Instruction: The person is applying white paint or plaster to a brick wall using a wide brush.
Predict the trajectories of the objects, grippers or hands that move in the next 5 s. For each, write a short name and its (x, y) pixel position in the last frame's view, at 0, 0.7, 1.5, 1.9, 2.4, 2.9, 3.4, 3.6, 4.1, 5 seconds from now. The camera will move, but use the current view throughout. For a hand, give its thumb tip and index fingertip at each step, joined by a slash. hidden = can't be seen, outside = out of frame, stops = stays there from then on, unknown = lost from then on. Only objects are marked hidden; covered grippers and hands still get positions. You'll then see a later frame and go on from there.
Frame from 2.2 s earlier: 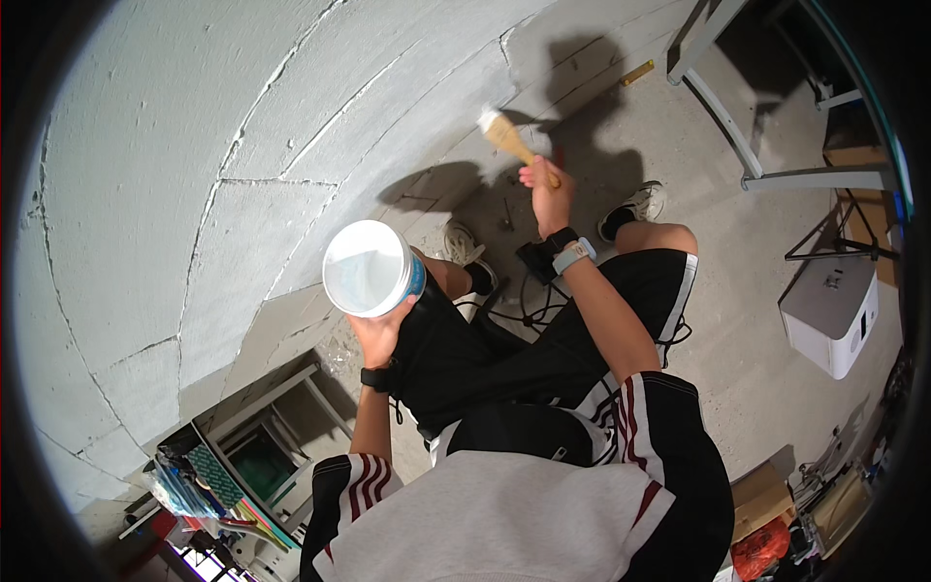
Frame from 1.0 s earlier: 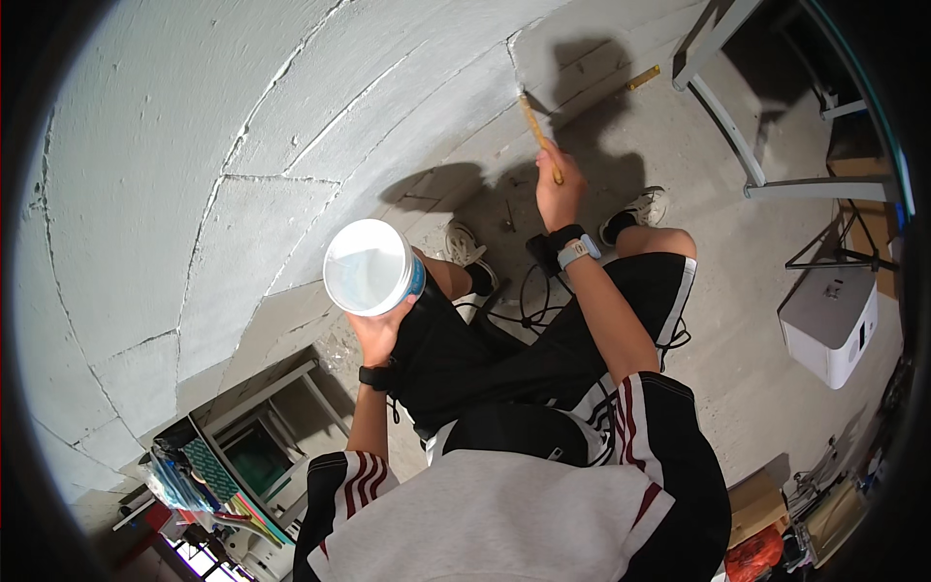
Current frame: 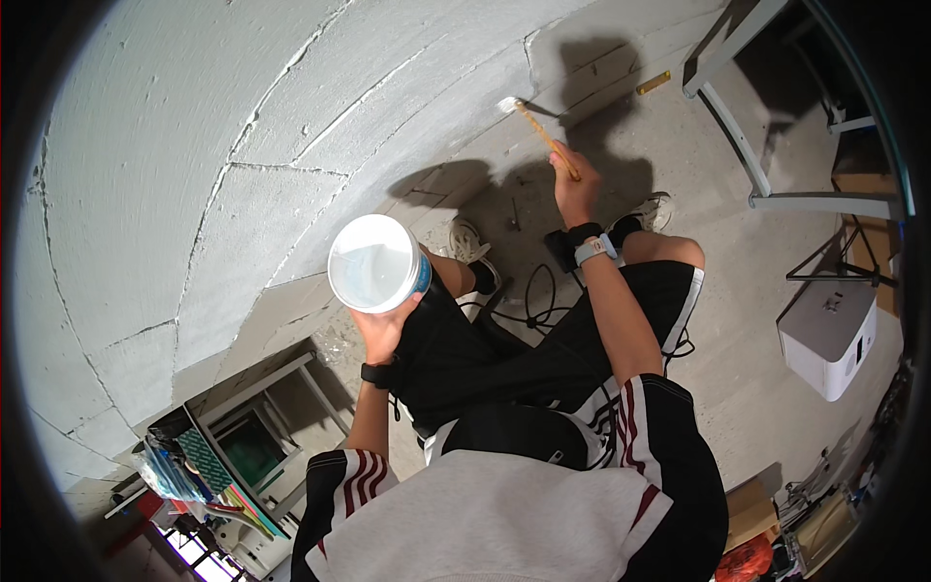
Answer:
wide wooden paintbrush: (543, 137) (545, 136) (552, 131) (506, 156) (488, 181) (503, 170) (521, 157) (521, 152) (509, 161) (525, 142)
left hand: (418, 297)/(374, 268) (420, 296)/(381, 268) (417, 296)/(371, 269) (418, 298)/(380, 270) (419, 296)/(379, 269) (419, 297)/(376, 268) (421, 296)/(376, 267) (422, 298)/(379, 268) (418, 295)/(386, 273) (426, 294)/(355, 264)
right hand: (550, 157)/(552, 145) (553, 157)/(554, 144) (557, 158)/(558, 143) (521, 177)/(520, 159) (504, 197)/(500, 182) (516, 189)/(514, 175) (529, 176)/(528, 160) (532, 170)/(531, 158) (519, 181)/(517, 164) (544, 167)/(540, 152)

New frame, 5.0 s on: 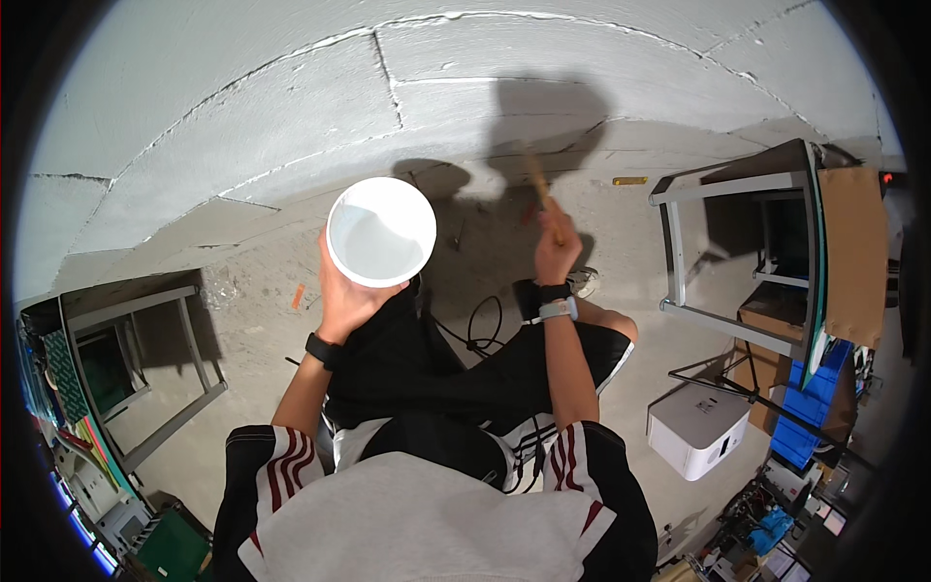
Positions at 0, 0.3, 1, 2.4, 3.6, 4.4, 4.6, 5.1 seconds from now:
white paint tub with blue label: (381, 233) (379, 231) (275, 371) (278, 359) (281, 392) (320, 404) (355, 399) (383, 405)
wide wooden paintbrush: (541, 186) (575, 186) (611, 211) (457, 258) (333, 458) (349, 484) (366, 497) (370, 466)
left hand: (407, 282)/(342, 218) (403, 279)/(339, 214) (325, 404)/(241, 357) (334, 393)/(234, 359) (335, 416)/(227, 383) (377, 448)/(275, 377) (398, 444)/(303, 367) (411, 452)/(335, 365)
right hand: (546, 215)/(548, 201) (575, 209)/(576, 196) (613, 216)/(611, 207) (529, 308)/(509, 285) (387, 471)/(339, 474) (400, 491)/(367, 503) (409, 502)/(372, 511) (409, 471)/(374, 474)

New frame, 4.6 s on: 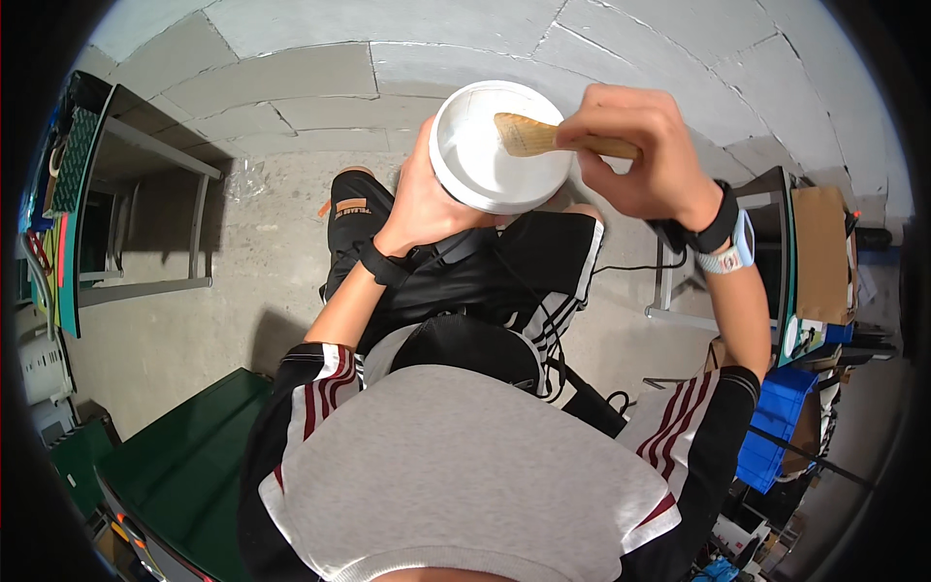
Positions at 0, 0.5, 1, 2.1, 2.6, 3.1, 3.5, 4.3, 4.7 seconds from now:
white paint tub with blue label: (500, 147) (514, 166) (519, 173) (534, 185) (498, 134) (511, 127) (470, 121) (344, 152) (324, 181)
wide wooden paintbrush: (556, 138) (541, 146) (537, 153) (564, 167) (600, 150) (590, 143) (564, 130) (516, 137) (546, 140)
left hand: (505, 215)/(470, 111) (507, 234)/(489, 125) (510, 240)/(497, 131) (526, 237)/(512, 140) (512, 184)/(464, 108) (515, 165)/(487, 107) (479, 159)/(448, 107) (365, 188)/(320, 146) (344, 211)/(303, 180)
right hand: (590, 145)/(570, 133) (573, 152)/(549, 146) (540, 157)/(540, 150) (565, 139)/(582, 169) (651, 148)/(627, 157) (617, 151)/(599, 151) (580, 137)/(572, 137) (528, 158)/(528, 149) (541, 162)/(538, 156)

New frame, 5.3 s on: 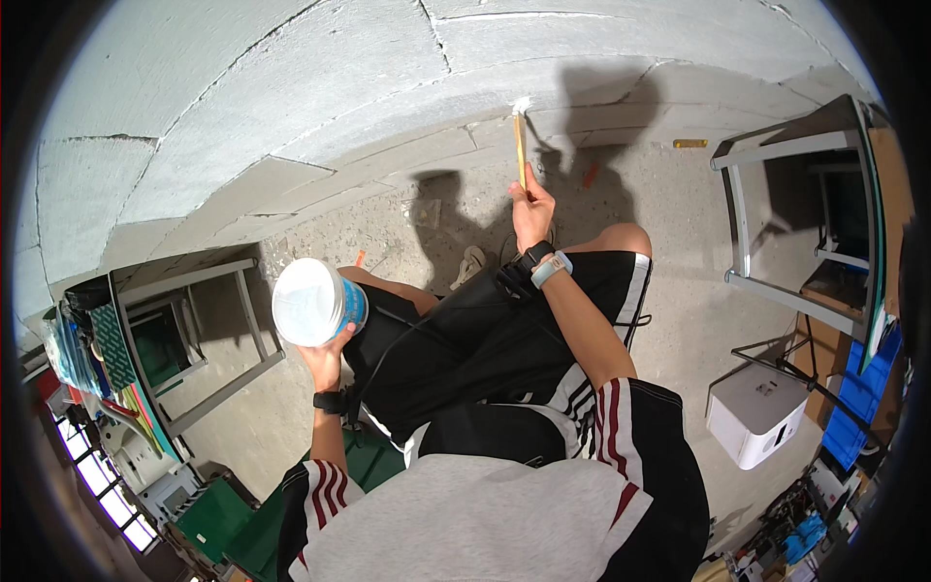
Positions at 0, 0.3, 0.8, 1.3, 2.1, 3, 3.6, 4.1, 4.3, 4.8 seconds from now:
wide wooden paintbrush: (521, 148) (503, 156) (485, 155) (506, 151) (526, 154) (567, 146) (554, 144) (512, 151) (533, 144) (564, 141)
right hand: (514, 186)/(526, 166) (510, 190)/(516, 169) (495, 190)/(496, 165) (509, 180)/(511, 160) (535, 185)/(539, 165) (564, 177)/(580, 157) (554, 175)/(564, 150) (531, 179)/(529, 154) (548, 172)/(549, 149) (563, 174)/(569, 155)

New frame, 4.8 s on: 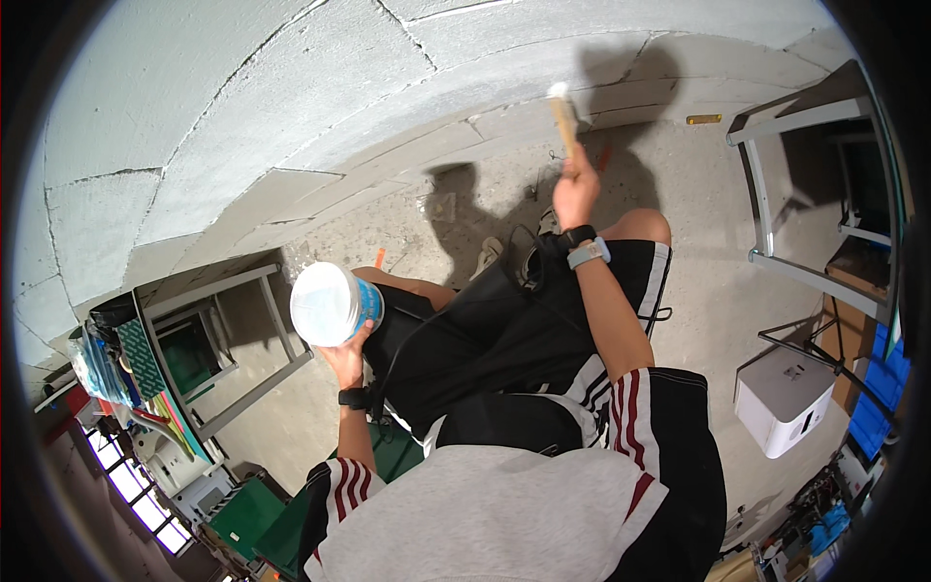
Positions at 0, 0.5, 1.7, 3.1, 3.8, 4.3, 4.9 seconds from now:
wide wooden paintbrush: (566, 127) (571, 124) (547, 124) (586, 124) (592, 124) (579, 125) (511, 130)
right hand: (568, 160)/(572, 140) (575, 159)/(580, 135) (560, 164)/(563, 137) (581, 158)/(585, 139) (589, 158)/(596, 138) (578, 156)/(587, 136) (537, 156)/(534, 141)

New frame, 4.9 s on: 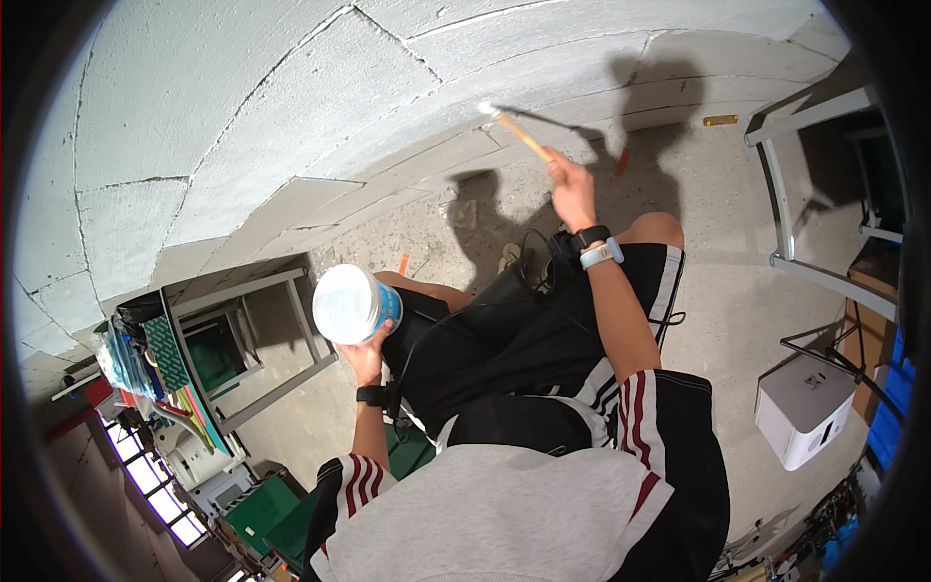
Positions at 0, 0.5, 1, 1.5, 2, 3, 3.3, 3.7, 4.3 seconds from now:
white paint tub with blue label: (355, 306) (353, 307) (353, 305) (355, 302) (353, 302) (360, 295) (360, 288) (347, 302) (344, 362)
wide wooden paintbrush: (524, 137) (559, 129) (623, 114) (547, 123) (522, 136) (573, 112) (727, 103) (580, 199) (350, 437)
left hand: (389, 322)/(341, 312) (387, 322)/(344, 314) (388, 321)/(344, 309) (388, 318)/(338, 308) (387, 318)/(336, 307) (394, 311)/(342, 303) (394, 305)/(344, 295) (387, 327)/(327, 303) (389, 378)/(296, 354)
right hand: (550, 162)/(547, 148) (569, 163)/(569, 147) (625, 147)/(631, 130) (570, 152)/(566, 138) (549, 165)/(542, 146) (593, 131)/(588, 118) (722, 128)/(720, 120) (624, 199)/(601, 177) (329, 450)/(343, 418)

